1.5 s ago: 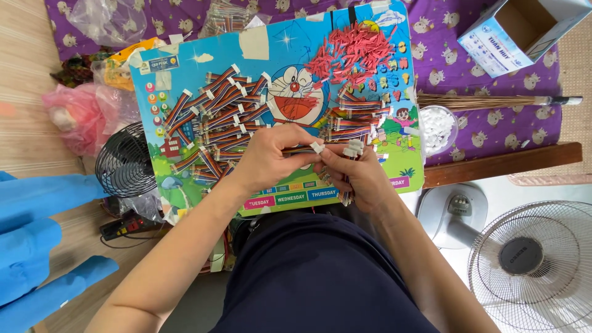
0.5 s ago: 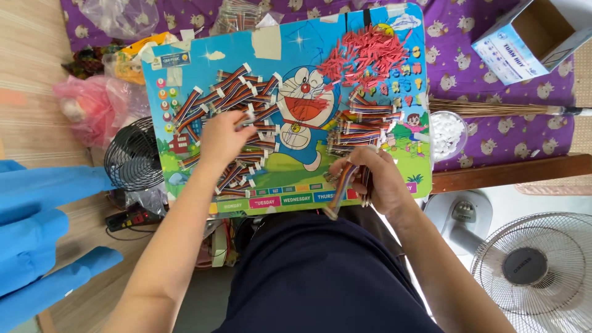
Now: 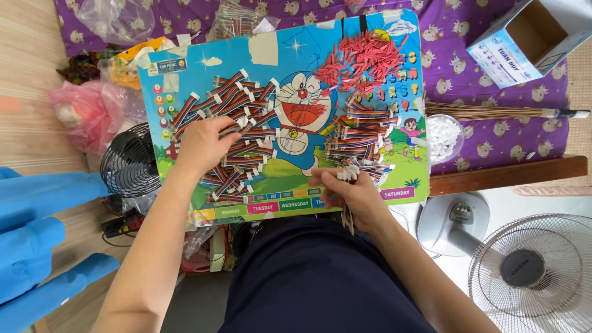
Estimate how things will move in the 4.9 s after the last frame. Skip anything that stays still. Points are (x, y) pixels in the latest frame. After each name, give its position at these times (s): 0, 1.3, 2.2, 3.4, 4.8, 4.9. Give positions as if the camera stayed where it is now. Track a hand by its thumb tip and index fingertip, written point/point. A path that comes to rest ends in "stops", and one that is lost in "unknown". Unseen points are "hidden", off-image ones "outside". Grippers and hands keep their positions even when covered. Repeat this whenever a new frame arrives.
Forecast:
bundle of ribbon cables: (349, 192) (350, 182) (358, 178) (340, 193) (353, 156) (350, 154)
ribbon cable with white connectors: (227, 130) (308, 157) (306, 158) hidden hidden hidden
ribbon cable with white connectors: hidden hidden hidden (241, 145) (314, 154) (314, 146)
left hand: (240, 135)/(236, 127) (327, 158)/(333, 149) (331, 166)/(329, 148) (255, 150)/(250, 142) (315, 105)/(311, 101) (320, 110)/(321, 105)
right hand: (320, 175)/(314, 173) (328, 153)/(326, 155) (332, 158)/(330, 159) (320, 176)/(322, 185) (337, 142)/(336, 146) (335, 133)/(335, 138)

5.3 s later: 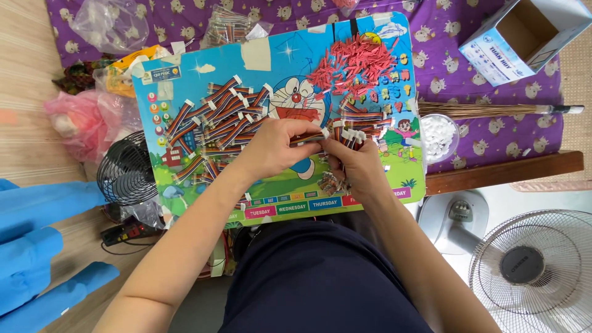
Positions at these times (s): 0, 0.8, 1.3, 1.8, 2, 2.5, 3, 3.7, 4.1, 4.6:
bundle of ribbon cables: (343, 157) (345, 167) (343, 168) (339, 192) (339, 193) (319, 175) (333, 162) (334, 165) (341, 174) (339, 187)
ribbon cable with white connectors: (304, 139) (297, 153) (296, 163) hidden hidden hidden hidden hidden hidden hidden
ribbon cable with white connectors: hidden hidden hidden (279, 152) (277, 153) (301, 141) (299, 155) (293, 152) (292, 171) (288, 175)
left hand: (321, 146)/(325, 136) (316, 154)/(322, 141) (315, 168)/(320, 155) (286, 150)/(278, 151) (288, 146)/(279, 149) (300, 139)/(291, 151) (308, 103)/(304, 99) (303, 157)/(310, 150) (308, 179)/(314, 168) (311, 182)/(314, 171)
right hand: (322, 143)/(324, 144) (321, 158)/(324, 161) (312, 166)/(316, 174) (316, 182)/(321, 186) (312, 180)/(316, 174) (297, 159)/(299, 158) (311, 158)/(313, 160) (310, 156)/(313, 158) (310, 173)/(312, 158) (311, 173)/(314, 186)

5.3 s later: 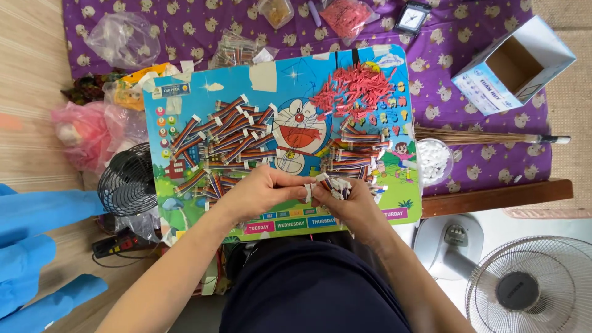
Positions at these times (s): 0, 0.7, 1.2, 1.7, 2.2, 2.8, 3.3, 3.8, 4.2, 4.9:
bundle of ribbon cables: (337, 190) (348, 201) (337, 173) (349, 172) (348, 173) (349, 175) (349, 179) (353, 179) (350, 186) (346, 177)
ribbon cable with white connectors: hidden (260, 140) (291, 162) (310, 168) (316, 162) (306, 165) (307, 162) (303, 172) stops
left hand: (309, 193)/(317, 178) (274, 147)/(269, 137) (307, 171)/(311, 168) (317, 141)/(311, 138) (323, 144)/(319, 140) (320, 170)/(322, 165) (322, 170)/(327, 159) (318, 179)/(325, 167) (324, 181)/(326, 171) (319, 174)/(323, 162)
right hand: (311, 190)/(317, 202) (331, 183)/(327, 194) (313, 166)/(313, 164) (329, 160)/(331, 163) (331, 156)/(333, 159) (325, 167)/(326, 166) (322, 175)/(323, 170) (325, 177)/(326, 163) (324, 175)/(325, 176) (319, 173)/(318, 175)

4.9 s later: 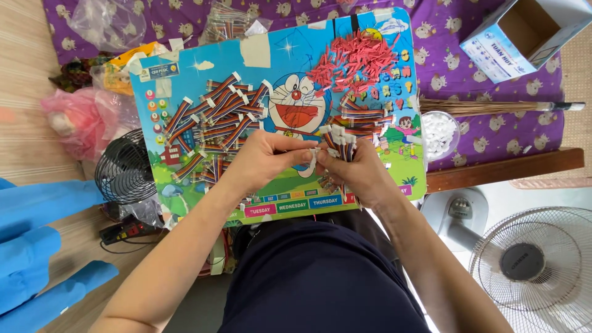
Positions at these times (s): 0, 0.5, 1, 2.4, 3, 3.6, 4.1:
bundle of ribbon cables: (342, 157) (327, 196) (341, 160) (349, 144) (356, 161) (352, 164) (341, 165)
ribbon cable with white connectors: hidden (224, 104) (225, 105) (313, 153) (303, 156) (299, 168) (297, 167)
left hand: (313, 156)/(318, 142) (239, 113)/(233, 105) (236, 111)/(233, 103) (322, 126)/(331, 118) (317, 164)/(320, 150) (323, 174)/(326, 158) (316, 172)/(319, 157)
right hand: (314, 155)/(313, 157) (306, 182)/(308, 198) (317, 148)/(311, 148) (331, 129)/(327, 136) (324, 161)/(326, 149) (325, 165)/(328, 165) (314, 168)/(318, 174)

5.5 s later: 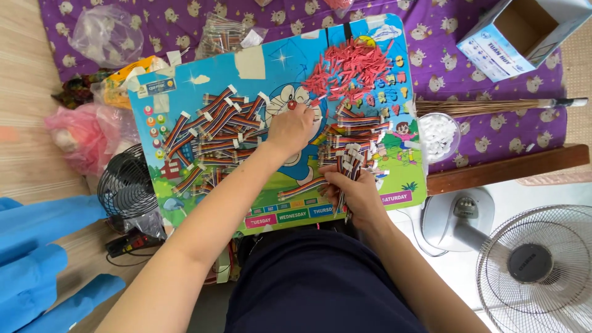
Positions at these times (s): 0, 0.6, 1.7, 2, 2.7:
bundle of ribbon cables: (348, 176) (344, 170) (340, 174) (339, 173) (328, 166)
ribbon cable with white connectors: (302, 189) (312, 190) (286, 173) (286, 176) (283, 172)
left hand: (308, 127)/(308, 122) (315, 173)/(324, 166) (303, 171)/(309, 164) (305, 175)/(316, 165) (302, 174)/(306, 163)
right hand: (326, 173)/(324, 170) (322, 165)/(323, 163) (316, 172)/(318, 177) (314, 173)/(317, 175) (305, 171)/(311, 176)

